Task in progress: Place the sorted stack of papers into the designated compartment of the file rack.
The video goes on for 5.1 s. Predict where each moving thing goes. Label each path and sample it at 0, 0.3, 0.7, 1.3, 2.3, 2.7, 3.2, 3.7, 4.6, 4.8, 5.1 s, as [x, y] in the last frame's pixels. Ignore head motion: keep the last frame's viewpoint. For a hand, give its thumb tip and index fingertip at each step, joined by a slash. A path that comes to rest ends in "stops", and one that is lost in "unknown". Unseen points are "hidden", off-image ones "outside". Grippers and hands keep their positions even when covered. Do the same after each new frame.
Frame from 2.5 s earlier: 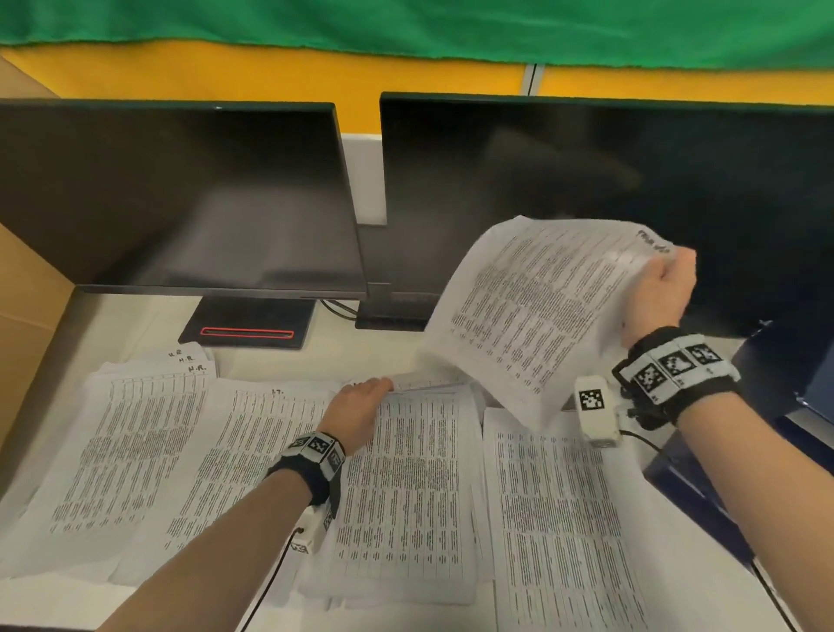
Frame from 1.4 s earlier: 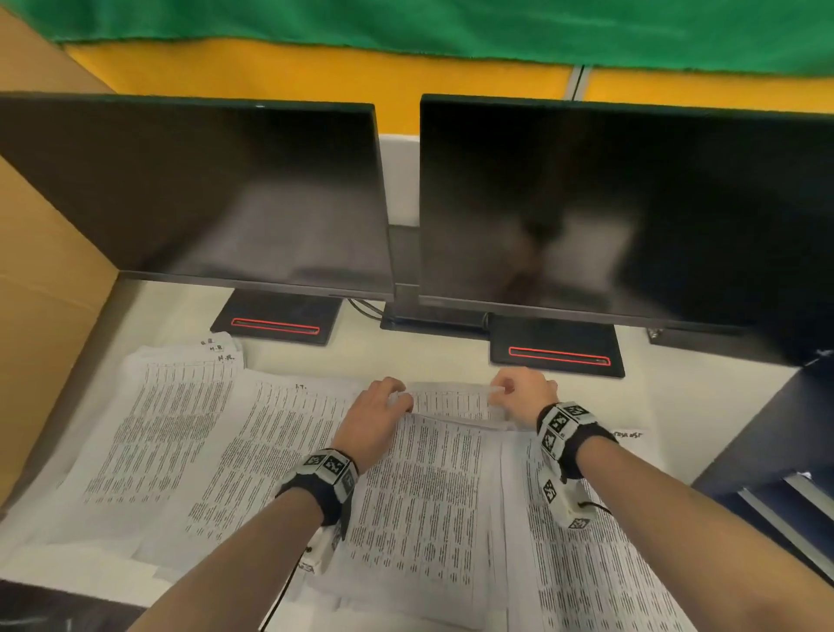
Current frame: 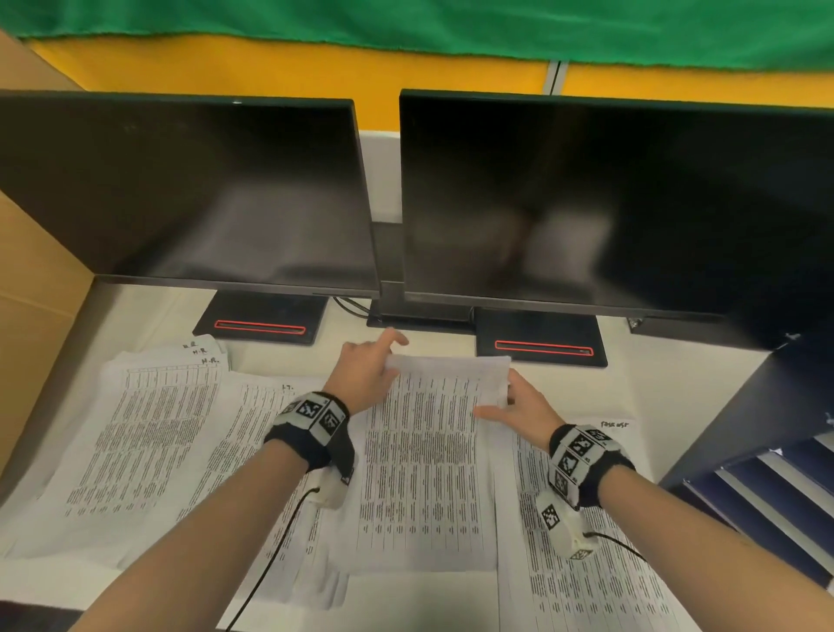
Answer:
printed paper stack marked Admin: [424, 463] [432, 408] [435, 399] [446, 395] [442, 302] [441, 340] [451, 329] [462, 326] [485, 323] [448, 346] [485, 352]
left hand: [394, 366]/[405, 344] [382, 326]/[362, 314] [379, 334]/[381, 329] [386, 324]/[388, 318] [367, 289]/[361, 276] [373, 329]/[363, 322] [398, 340]/[392, 329] [391, 347]/[394, 339] [424, 354]/[417, 337] [404, 357]/[390, 338] [426, 342]/[424, 319]
right hand: [469, 405]/[483, 378] [497, 356]/[488, 349] [501, 350]/[492, 333] [496, 354]/[507, 325] [509, 289]/[508, 266] [488, 318]/[493, 305] [465, 334]/[472, 315] [481, 358]/[492, 341] [535, 375]/[545, 358] [496, 384]/[507, 364] [543, 371]/[543, 347]

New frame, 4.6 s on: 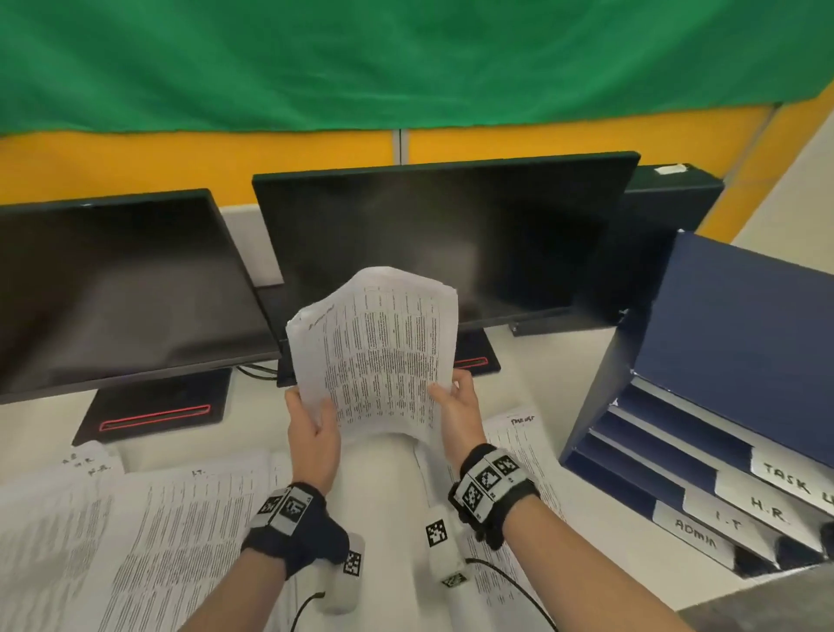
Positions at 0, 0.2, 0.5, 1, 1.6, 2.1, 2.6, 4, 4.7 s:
printed paper stack marked Admin: [378, 358] [351, 387] [384, 383] [556, 544] [641, 563] [659, 528] hidden hidden hidden
printed paper stack marked Task List: [511, 515] [511, 515] [511, 515] [511, 515] [511, 515] [511, 515] [537, 508] [508, 411] [579, 453]
left hand: [329, 400]/[318, 386] [311, 408]/[294, 394] [329, 389]/[323, 368] [491, 494]/[506, 475] [593, 577]/[607, 555] [589, 517]/[582, 488] [476, 447]/[477, 418] [440, 395]/[422, 375] [462, 428]/[482, 417]
right hand: [430, 393]/[435, 376] [400, 410]/[407, 389] [436, 387]/[433, 367] [612, 566]/[606, 545] [712, 583]/[706, 589] [688, 599]/[664, 599] [653, 507]/[648, 493] [529, 403]/[528, 391] [603, 461]/[592, 441]

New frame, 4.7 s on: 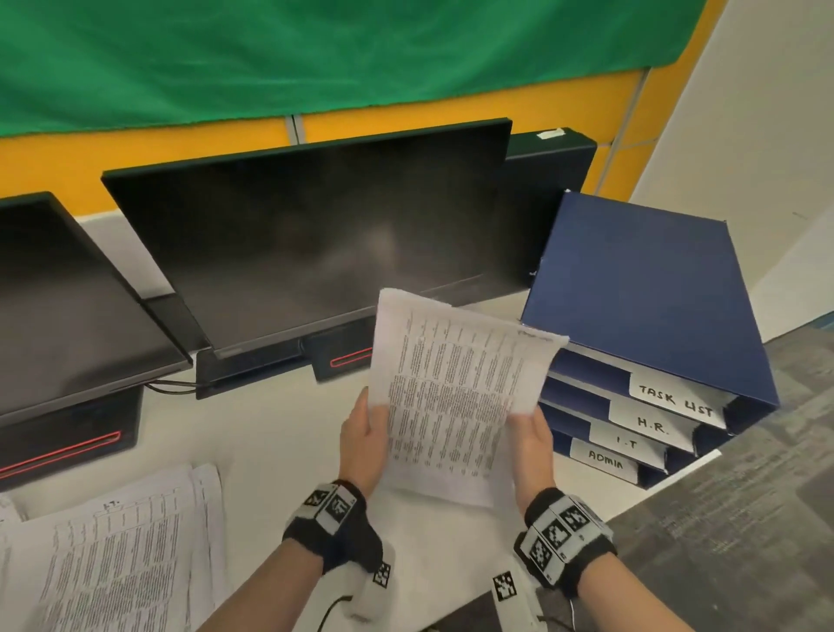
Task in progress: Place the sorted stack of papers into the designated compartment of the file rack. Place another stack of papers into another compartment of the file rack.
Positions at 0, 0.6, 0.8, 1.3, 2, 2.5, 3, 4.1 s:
printed paper stack marked Task List: [453, 401] [620, 452] [614, 412] hidden hidden hidden hidden hidden
printed paper stack marked I.T.: [111, 567] [111, 567] [111, 567] [111, 567] [71, 626] [155, 575] [322, 519] [274, 414]
left hand: [380, 403]/[397, 390] [532, 411]/[550, 395] [533, 367]/[550, 359] [476, 360]/[489, 383] [232, 540]/[158, 533] [258, 508]/[247, 484] [362, 451]/[373, 467] [269, 391]/[257, 380]
right hand: [512, 410]/[501, 394] [700, 466]/[685, 468] [710, 478]/[653, 488] [638, 355]/[630, 339] [359, 487]/[337, 489] [332, 475]/[329, 480] [376, 485]/[383, 465] [367, 379]/[363, 363]

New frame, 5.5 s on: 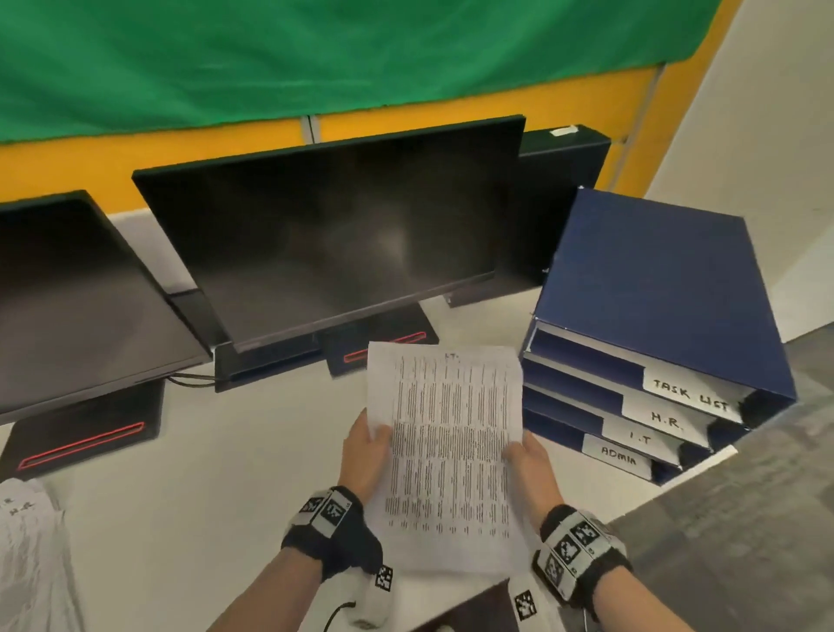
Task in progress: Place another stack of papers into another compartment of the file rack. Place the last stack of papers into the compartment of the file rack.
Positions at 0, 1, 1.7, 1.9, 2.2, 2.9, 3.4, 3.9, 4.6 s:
printed paper stack marked I.T.: [447, 453] [589, 440] hidden hidden hidden hidden hidden hidden hidden
printed paper stack marked H.R.: [29, 563] [29, 563] [29, 563] [29, 563] outside [185, 506] [259, 488] [236, 435] [206, 397]
left hand: [386, 427]/[396, 412] [520, 440]/[529, 423] [335, 448]/[344, 448] [179, 509]/[144, 497] [98, 600]/[42, 621] [314, 500]/[321, 480] [239, 481]/[215, 490] [254, 417]/[241, 421] [258, 377]/[239, 362]
right hand: [502, 446]/[493, 425] [660, 486]/[633, 486] [553, 420]/[549, 400] [439, 454]/[424, 449] [361, 476]/[347, 483] [342, 442]/[342, 462] [357, 465]/[371, 457] [354, 431]/[347, 416] [347, 362]/[352, 356]

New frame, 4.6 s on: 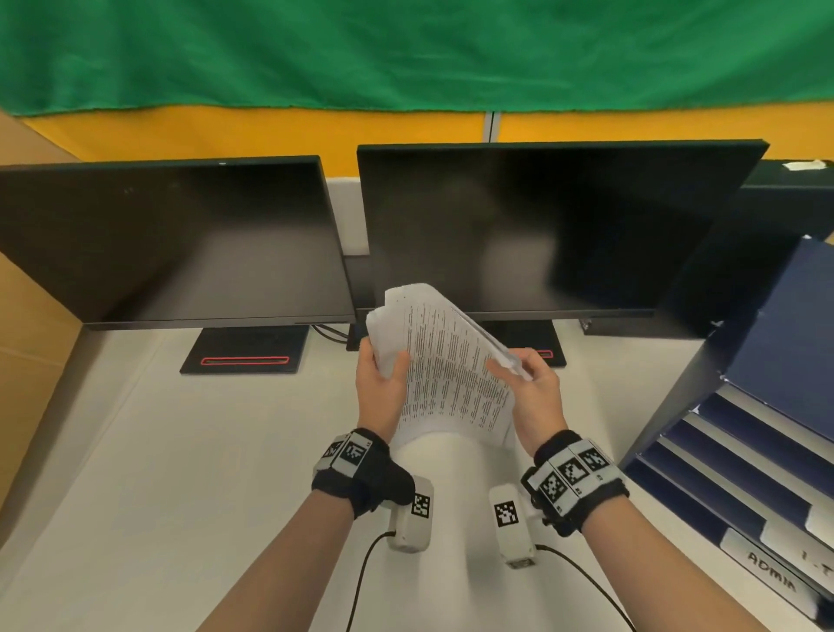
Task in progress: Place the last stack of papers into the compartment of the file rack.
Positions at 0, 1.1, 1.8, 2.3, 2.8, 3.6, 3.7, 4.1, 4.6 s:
printed paper stack marked H.R.: [446, 371] [442, 378] [492, 401] [611, 578] [722, 598] [785, 613] [784, 610] [811, 545] outside
left hand: [404, 351]/[391, 333] [400, 374]/[398, 361] [423, 377]/[428, 366] [526, 499]/[535, 490] [597, 491]/[623, 487] [654, 488]/[675, 485] [663, 491]/[680, 492] [669, 496]/[680, 477] [717, 447]/[700, 443]
right hand: [489, 362]/[496, 358] [494, 362]/[505, 302] [549, 369]/[562, 349] [655, 613]/[641, 600] outside/[746, 613] outside outside outside [791, 507]/[777, 502]

